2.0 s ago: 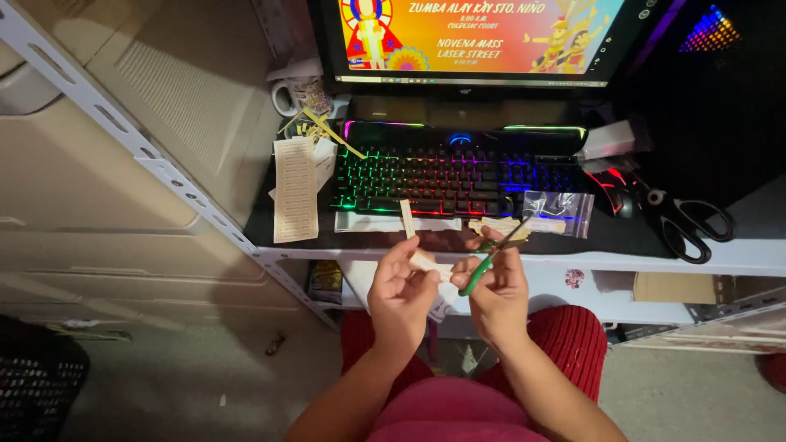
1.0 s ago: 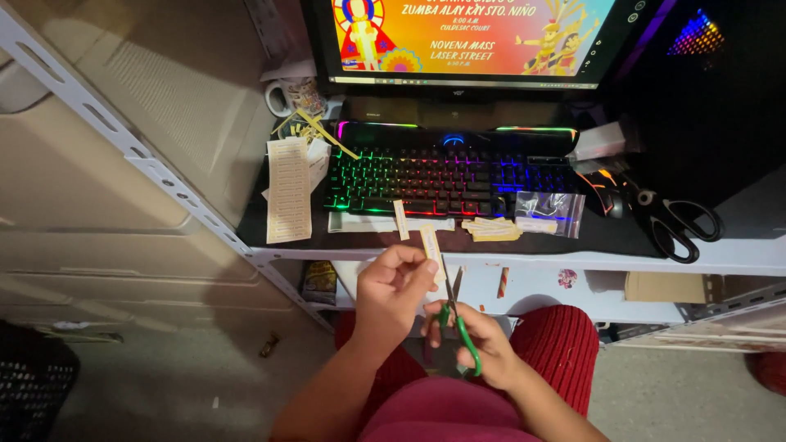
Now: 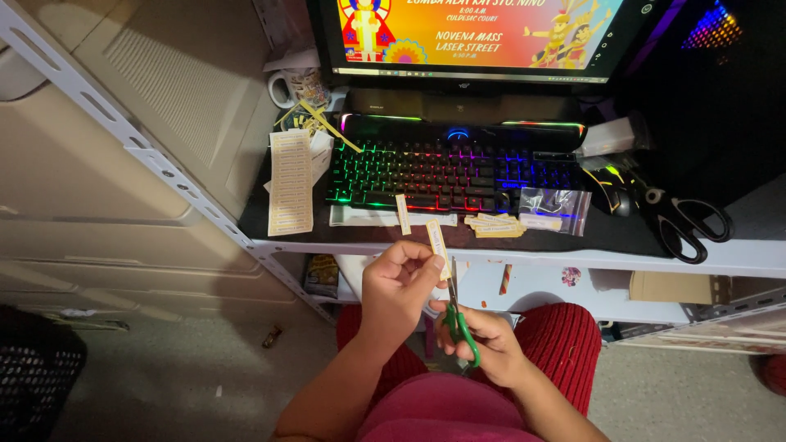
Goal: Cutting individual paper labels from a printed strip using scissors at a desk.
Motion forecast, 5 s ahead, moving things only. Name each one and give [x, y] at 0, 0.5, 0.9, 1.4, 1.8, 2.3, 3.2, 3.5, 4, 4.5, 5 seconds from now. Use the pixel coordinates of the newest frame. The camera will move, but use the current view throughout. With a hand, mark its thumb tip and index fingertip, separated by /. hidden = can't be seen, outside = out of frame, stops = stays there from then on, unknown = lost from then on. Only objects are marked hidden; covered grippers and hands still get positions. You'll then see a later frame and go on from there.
yellow-edged paper label: [438, 249] [440, 250] [440, 248] [440, 248] [439, 249] [441, 256] [444, 262] [445, 263] [442, 263] [448, 273] [447, 272]

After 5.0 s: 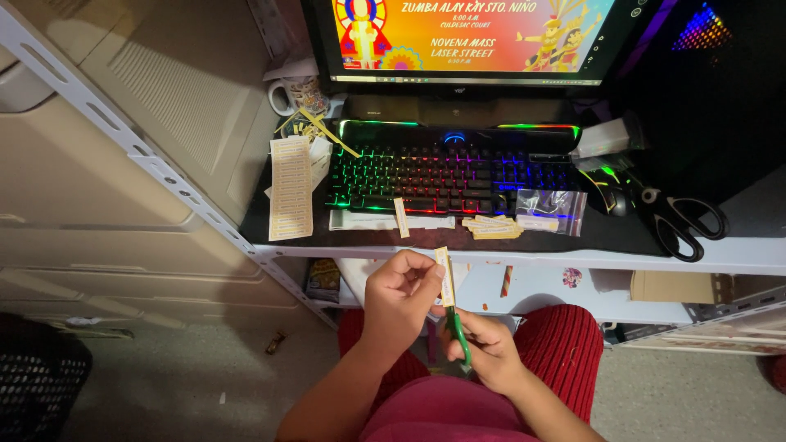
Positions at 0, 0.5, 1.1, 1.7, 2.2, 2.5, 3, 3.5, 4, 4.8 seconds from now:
green-handled scissors: [453, 312] [455, 314] [455, 314] [455, 310] [433, 264] [436, 248] [483, 252] [481, 259] [454, 308] [454, 311]
yellow-edged paper label: [445, 275] [448, 280] [448, 279] [446, 279] [419, 237] [410, 228] [425, 247] [430, 263] [424, 265] [427, 274]
left hand: [440, 271]/[438, 278] [442, 274]/[439, 282] [443, 273]/[439, 280] [442, 274]/[437, 280] [411, 231]/[411, 233] [403, 227]/[399, 222] [421, 256]/[383, 225] [442, 281]/[434, 283] [437, 280]/[430, 289] [440, 285]/[431, 299]
right hand: [448, 348]/[435, 309] [456, 354]/[434, 310] [452, 349]/[434, 312] [452, 341]/[431, 306] [430, 283]/[419, 267] [441, 268]/[414, 250] [447, 288]/[460, 236] [447, 289]/[475, 232] [456, 360]/[421, 304] [451, 365]/[424, 305]

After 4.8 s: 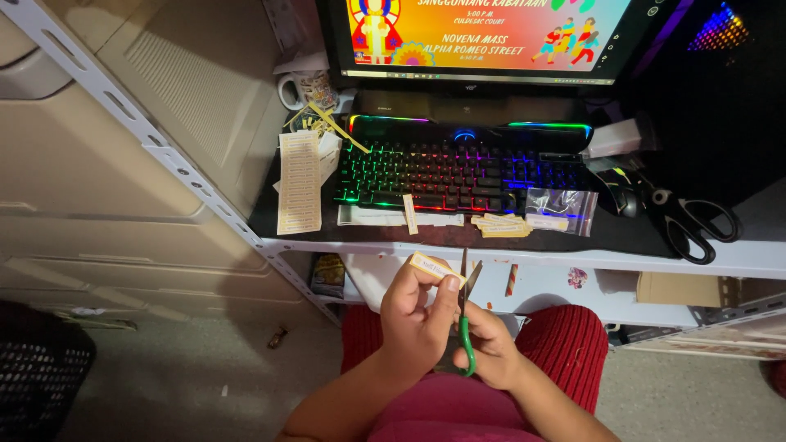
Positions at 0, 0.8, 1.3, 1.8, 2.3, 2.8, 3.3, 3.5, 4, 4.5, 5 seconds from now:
green-handled scissors: [463, 307] [462, 306] [461, 306] [459, 307] [505, 291] [502, 260] [487, 282] [471, 301] [473, 308] stops
yellow-edged paper label: [437, 269] [436, 271] [435, 266] [436, 262] [439, 260] [432, 283] [442, 291] [448, 291] [464, 286] stops
left hand: [450, 281]/[441, 294] [447, 282]/[439, 291] [449, 279]/[440, 289] [442, 277]/[439, 285] [447, 275]/[437, 283] [445, 285]/[436, 273] [444, 280]/[436, 284] [452, 280]/[442, 284] [463, 294]/[454, 300] stops
right hand: [459, 360]/[433, 300] [455, 355]/[431, 316] [458, 354]/[433, 311] [456, 356]/[431, 317] [464, 327]/[468, 271] [467, 287]/[497, 232] [479, 329]/[453, 283] [469, 355]/[441, 309] [474, 356]/[441, 297] [472, 355]/[438, 292] [472, 355]/[444, 287]

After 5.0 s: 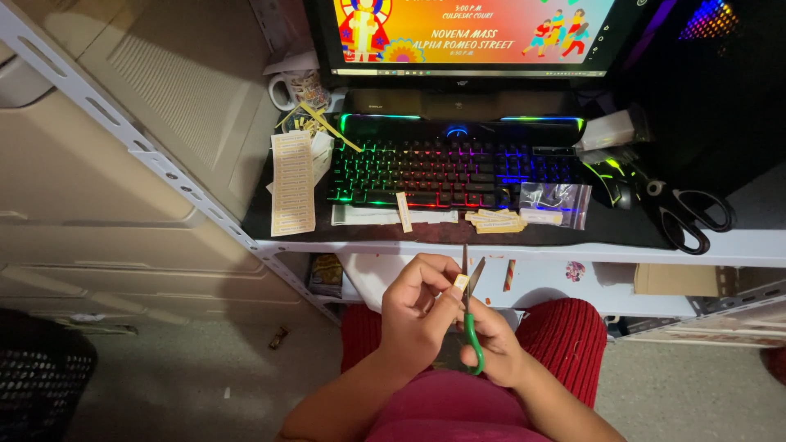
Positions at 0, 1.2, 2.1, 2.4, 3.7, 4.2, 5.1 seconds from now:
green-handled scissors: [468, 306] [466, 305] [461, 303] [461, 304] [510, 274] [497, 250] [468, 305]
yellow-edged paper label: [459, 285] [458, 283] [453, 282] [451, 282] [451, 259] [446, 257] [442, 266]
left hand: [458, 291]/[449, 298] [456, 284]/[446, 297] [454, 285]/[444, 295] [449, 285]/[440, 292] [444, 260]/[446, 260] [454, 276]/[452, 275] [454, 279]/[447, 282]
right hand: [468, 353]/[439, 286] [466, 352]/[438, 312] [463, 351]/[442, 331] [463, 353]/[433, 318] [454, 302]/[491, 239] [464, 278]/[501, 223] [468, 358]/[436, 297]

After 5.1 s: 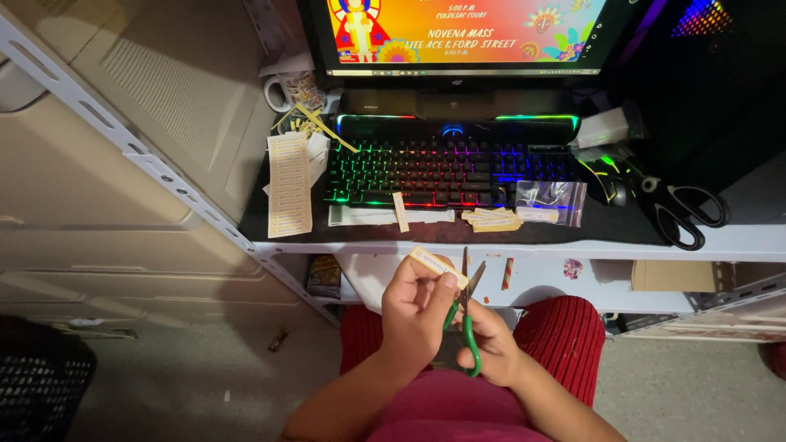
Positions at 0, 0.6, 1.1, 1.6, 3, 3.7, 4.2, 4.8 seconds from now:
green-handled scissors: [465, 304] [464, 307] [466, 308] [467, 304] [459, 311] [524, 279] [499, 263] [462, 306]
yellow-edged paper label: [438, 266] [437, 271] [439, 271] [439, 270] [442, 259] [452, 266] [436, 294] [452, 291]
right hand: [465, 358]/[433, 297] [463, 359]/[434, 296] [464, 359]/[435, 297] [464, 356]/[435, 299] [458, 361]/[430, 326] [471, 302]/[502, 252] [472, 286]/[495, 239] [462, 359]/[439, 325]

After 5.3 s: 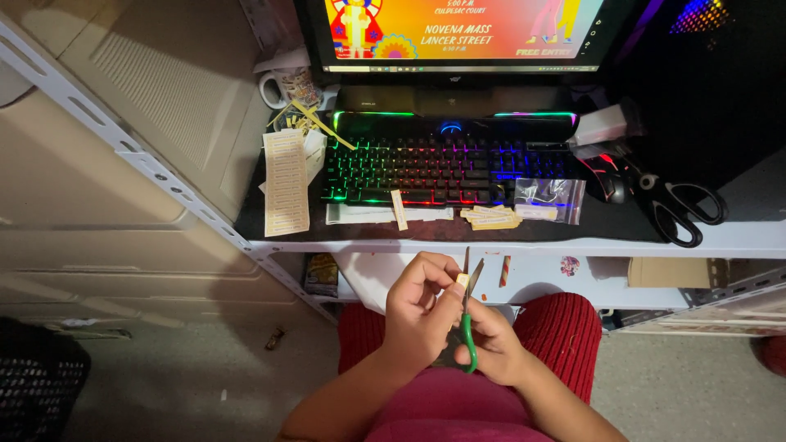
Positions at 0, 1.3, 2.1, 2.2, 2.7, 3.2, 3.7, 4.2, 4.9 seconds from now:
green-handled scissors: [465, 306] [464, 304] [462, 306] [462, 306] [460, 309] [459, 311] [463, 309] [474, 323] [449, 329]
left hand: [457, 286]/[451, 291] [457, 284]/[447, 294] [450, 283]/[445, 290] [449, 284]/[443, 289] [448, 279]/[443, 283] [447, 279]/[442, 286] [451, 278]/[445, 285] [497, 220]/[493, 223] [406, 218]/[400, 217]
right hand: [461, 355]/[436, 309] [461, 353]/[436, 319] [457, 354]/[438, 328] [457, 355]/[437, 320] [456, 359]/[438, 326] [451, 357]/[438, 330] [457, 357]/[440, 327] [465, 364]/[452, 333] [445, 364]/[433, 341]

